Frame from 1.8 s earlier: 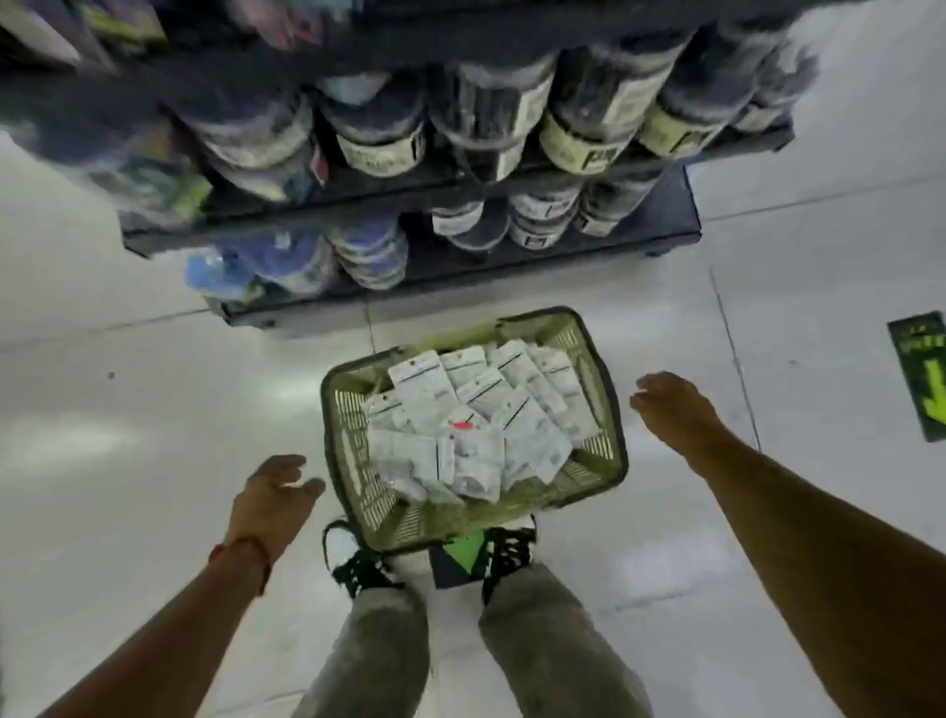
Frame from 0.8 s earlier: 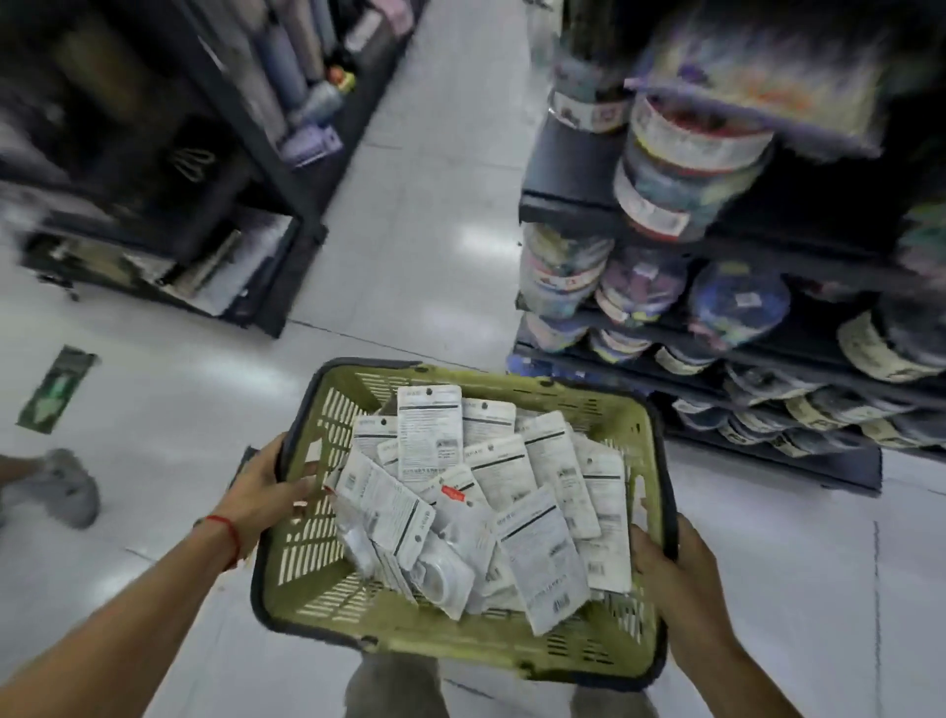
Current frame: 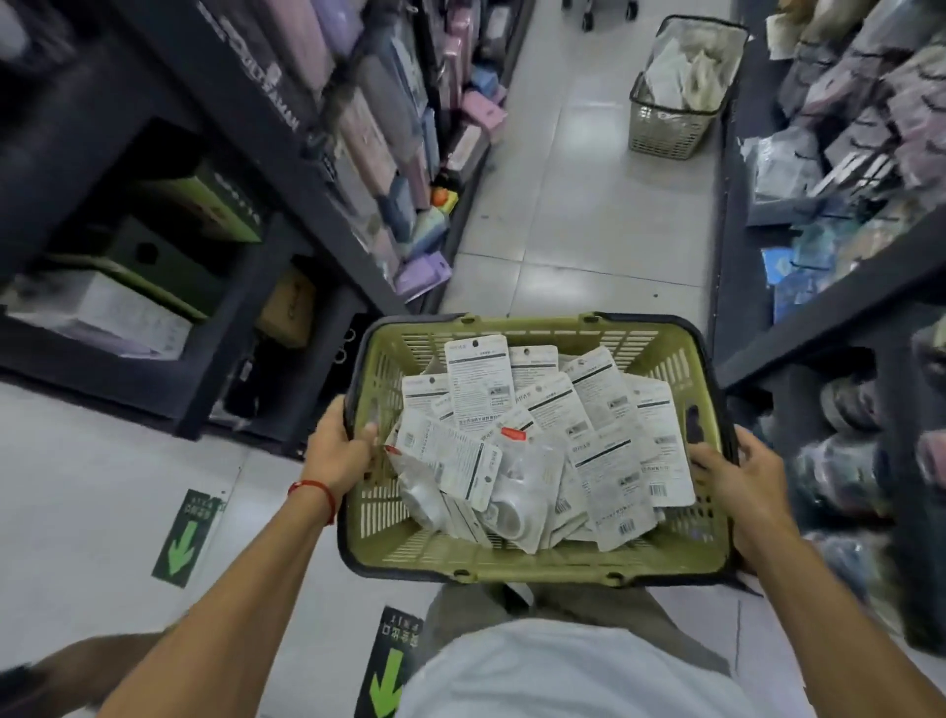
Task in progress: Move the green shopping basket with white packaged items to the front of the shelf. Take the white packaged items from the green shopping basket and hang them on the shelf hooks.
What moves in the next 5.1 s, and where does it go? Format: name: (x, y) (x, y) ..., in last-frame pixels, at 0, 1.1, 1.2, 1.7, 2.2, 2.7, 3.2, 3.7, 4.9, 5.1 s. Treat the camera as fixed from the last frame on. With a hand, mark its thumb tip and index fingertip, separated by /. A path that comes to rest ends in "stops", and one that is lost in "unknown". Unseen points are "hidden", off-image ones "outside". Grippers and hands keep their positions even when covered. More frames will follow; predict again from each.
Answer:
green shopping basket: (535, 449) outside outside outside outside outside outside outside outside outside
white correction tape pack: (615, 491) (615, 491) (615, 491) (615, 491) (615, 491) (615, 491) (615, 491) (615, 491) outside outside
left hand: (373, 420)/(373, 409) outside outside outside outside outside outside outside outside outside
right hand: (689, 445)/(693, 429) outside outside outside outside outside outside outside outside outside

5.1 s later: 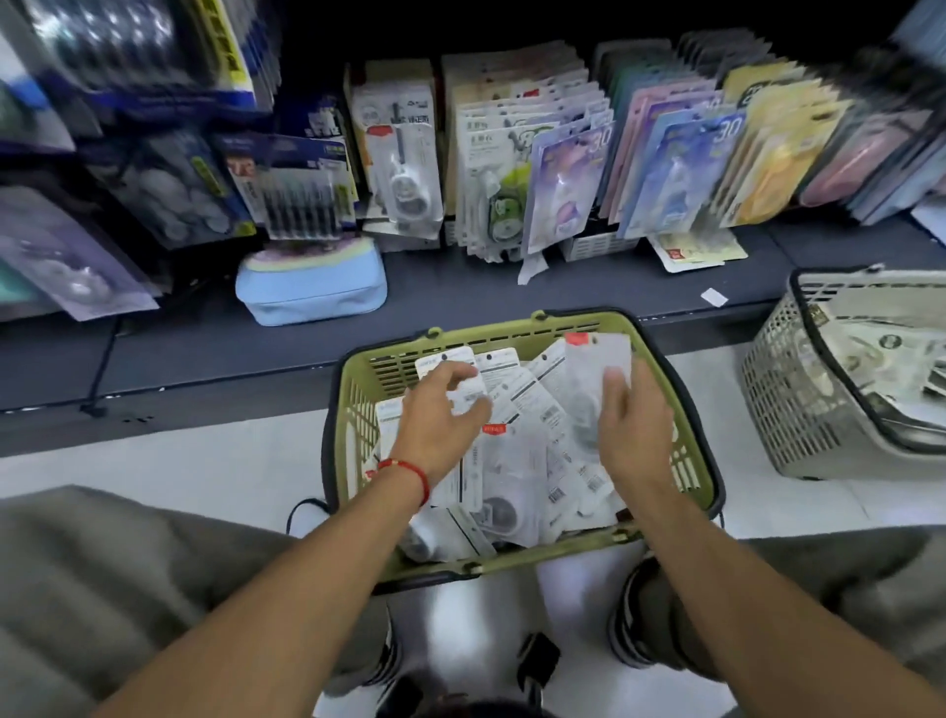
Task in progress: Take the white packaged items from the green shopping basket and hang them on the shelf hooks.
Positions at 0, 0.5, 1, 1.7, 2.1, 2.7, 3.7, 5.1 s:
white correction tape pack: (594, 388) (410, 389) (463, 360) (427, 376) (447, 326) (393, 75) outside outside
white correction tape pack: hidden (534, 416) (559, 375) (456, 390) (478, 331) (427, 97) (349, 26) outside
white correction tape pack: hidden hidden hidden (535, 413) (509, 320) (495, 91) outside outside
left hand: (487, 396)/(478, 372) (414, 382)/(408, 366) (469, 325)/(461, 330) (470, 379)/(425, 350) (487, 317)/(465, 306) (462, 135)/(427, 49) (362, 38)/(313, 3) (399, 51)/outside
right hand: (616, 371)/(608, 381) (527, 442)/(537, 449) (578, 309)/(575, 322) (541, 416)/(546, 410) (536, 321)/(511, 297) (473, 88)/(484, 86) outside outside

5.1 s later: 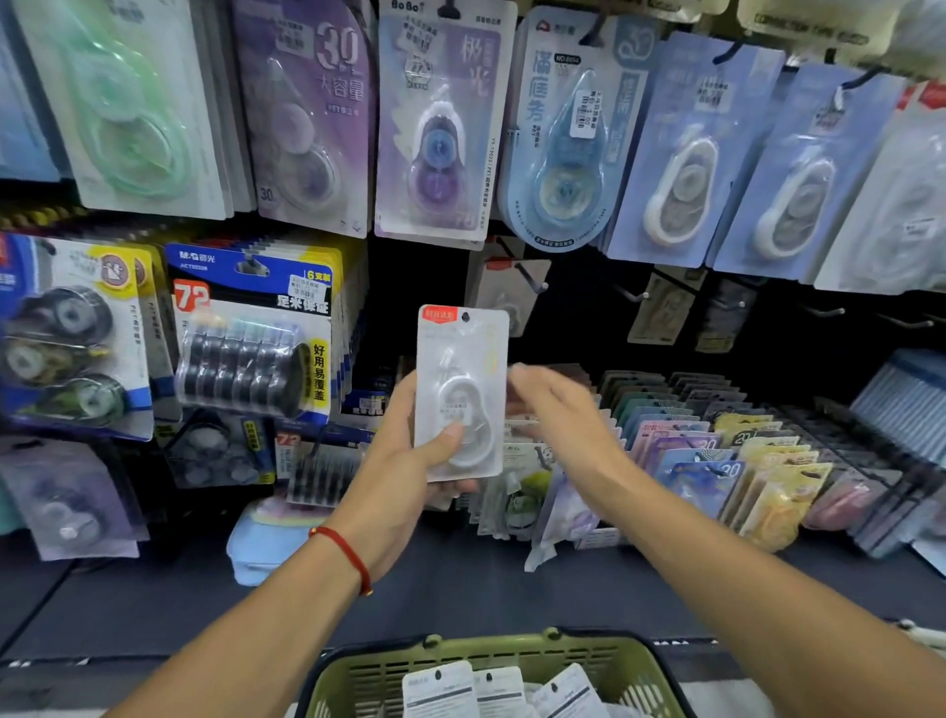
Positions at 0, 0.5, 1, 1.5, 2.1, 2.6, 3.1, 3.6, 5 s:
white correction tape pack: (461, 392) (538, 362) (512, 311) (500, 306) stops
white correction tape pack: hidden hidden hidden outside outside (389, 688) (390, 715) outside (357, 358)
white correction tape pack: hidden hidden hidden hidden hidden outside outside outside (409, 382)
white correction tape pack: hidden hidden hidden hidden hidden hidden hidden outside (548, 372)
left hand: (467, 423)/(451, 368) (532, 455)/(512, 366) (333, 458)/(322, 368) (415, 601)/(433, 508) outside/(457, 717) (377, 717)/(384, 680) (446, 715)/(427, 691) outside/(417, 701) (431, 402)/(387, 342)
right hand: (509, 368)/(492, 375) (557, 374)/(559, 356) (516, 327)/(525, 334) (544, 624)/(531, 622) outside outside/(468, 714) outside outside (562, 356)/(569, 351)

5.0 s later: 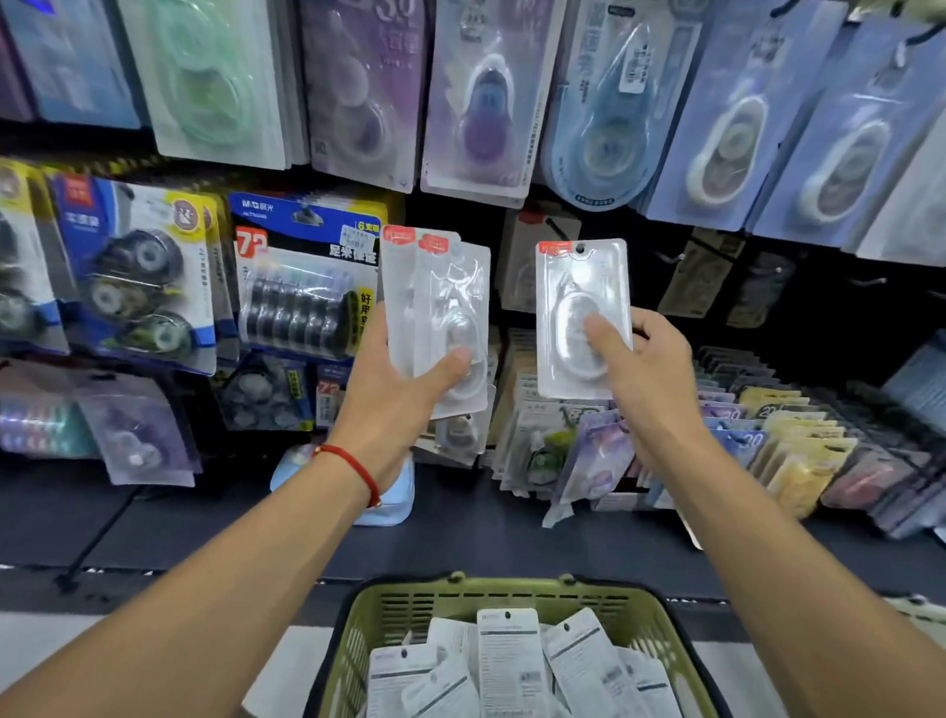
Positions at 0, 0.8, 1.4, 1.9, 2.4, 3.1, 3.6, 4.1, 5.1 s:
white correction tape pack: (402, 303) (457, 326) (451, 333) (465, 331) (492, 371) (575, 311) (545, 275) (538, 268) (538, 268)
white correction tape pack: (451, 326) (524, 341) (585, 312) (550, 280) (545, 270) hidden hidden hidden hidden
white correction tape pack: (582, 318) (521, 247) (521, 247) hidden hidden hidden hidden hidden hidden
left hand: (468, 347)/(428, 291) (515, 357)/(482, 326) (469, 362)/(444, 324) (468, 369)/(458, 323) (494, 408)/(477, 356) (391, 394)/(374, 320) (369, 417)/(368, 331) (414, 485)/(436, 437) (510, 700)/(502, 679)
right hand: (592, 312)/(599, 310) (523, 365)/(536, 341) (588, 320)/(602, 309) (550, 291)/(565, 276) (530, 356)/(511, 359) (587, 315)/(585, 300) (547, 284)/(556, 275) (586, 515)/(584, 528) (555, 698)/(567, 683)

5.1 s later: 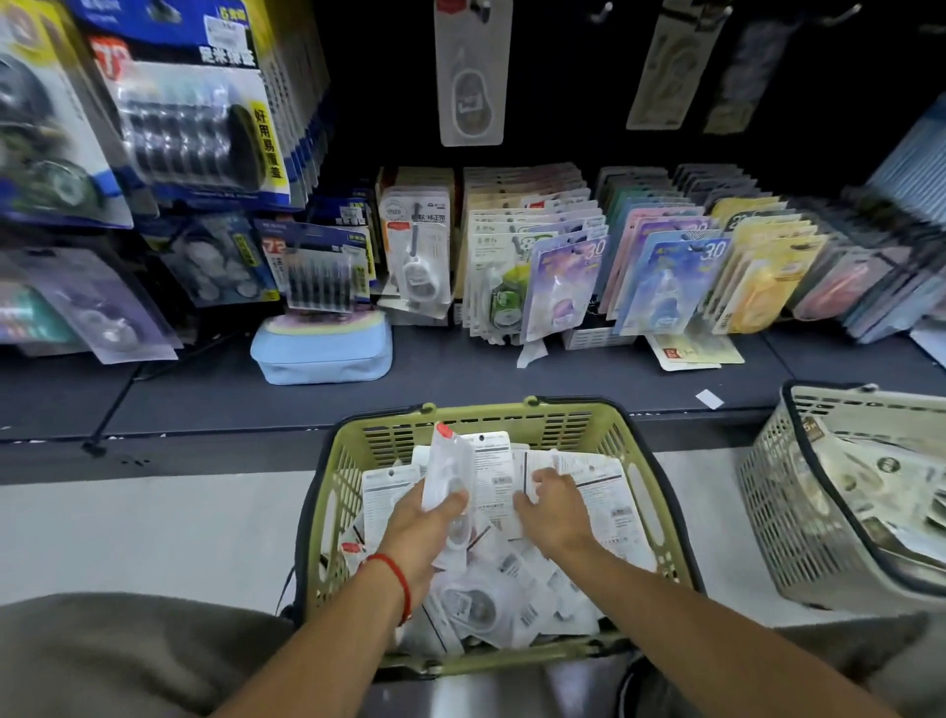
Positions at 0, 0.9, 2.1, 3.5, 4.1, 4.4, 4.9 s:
white correction tape pack: (448, 486) (430, 499) (368, 153) (359, 99) (351, 74) (364, 68) (472, 61)
white correction tape pack: (547, 481) (446, 494) (414, 185) (470, 115) (494, 99) (483, 81) outside
white correction tape pack: hidden (598, 500) (477, 151) outside outside outside hidden
left hand: (466, 484)/(464, 473) (472, 489)/(462, 481) (457, 193)/(453, 177) (403, 156)/(381, 124) (386, 161)/(358, 114) (402, 152)/(377, 114) (452, 204)/(421, 133)
right hand: (517, 488)/(530, 479) (567, 536)/(590, 485) (493, 199)/(493, 205) (487, 116)/(486, 121) (507, 92)/(506, 92) (497, 115)/(527, 96) (491, 108)/(501, 110)

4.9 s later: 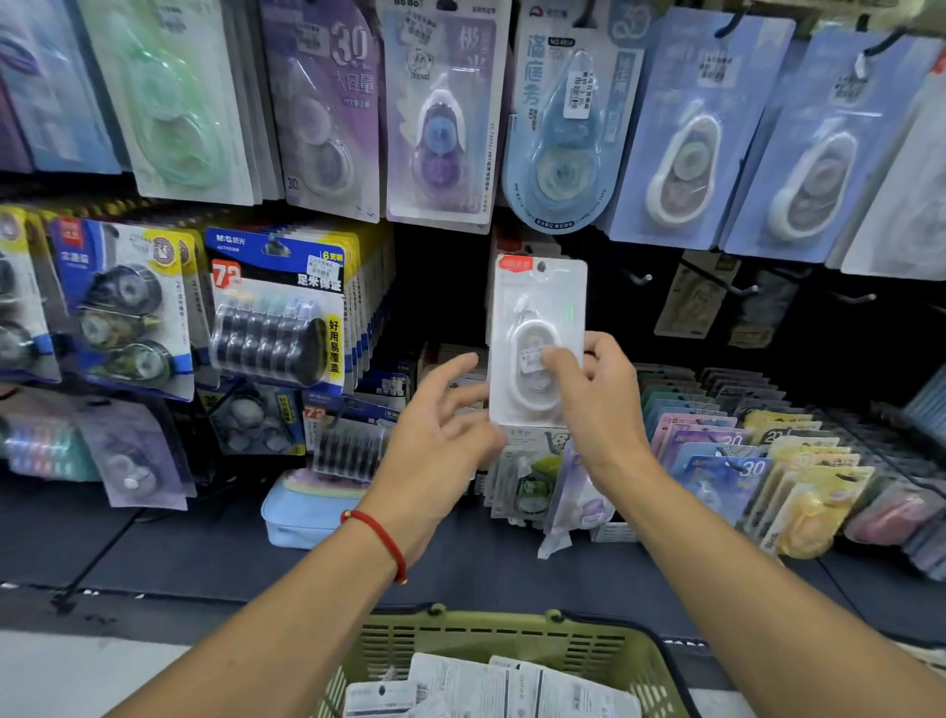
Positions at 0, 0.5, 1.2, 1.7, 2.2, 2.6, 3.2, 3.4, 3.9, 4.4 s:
white correction tape pack: (537, 340) (529, 323) (513, 298) (525, 346) stops
white correction tape pack: hidden hidden hidden outside outside outside outside outside (359, 670) (383, 358)
white correction tape pack: hidden hidden hidden hidden hidden outside outside outside (400, 668) (438, 371)
white correction tape pack: hidden hidden hidden hidden hidden hidden outside outside (472, 684) (569, 365)
left hand: (500, 434)/(476, 360) (362, 427)/(367, 352) (335, 465)/(360, 384) outside outside outside/(357, 701) outside/(365, 706) outside/(340, 707) (442, 703)/(420, 633) (463, 392)/(419, 344)
right hand: (543, 347)/(550, 345) (554, 355)/(576, 326) (526, 383)/(519, 334) outside outside outside outside/(435, 709) outside (496, 649)/(493, 664) (577, 355)/(582, 357)

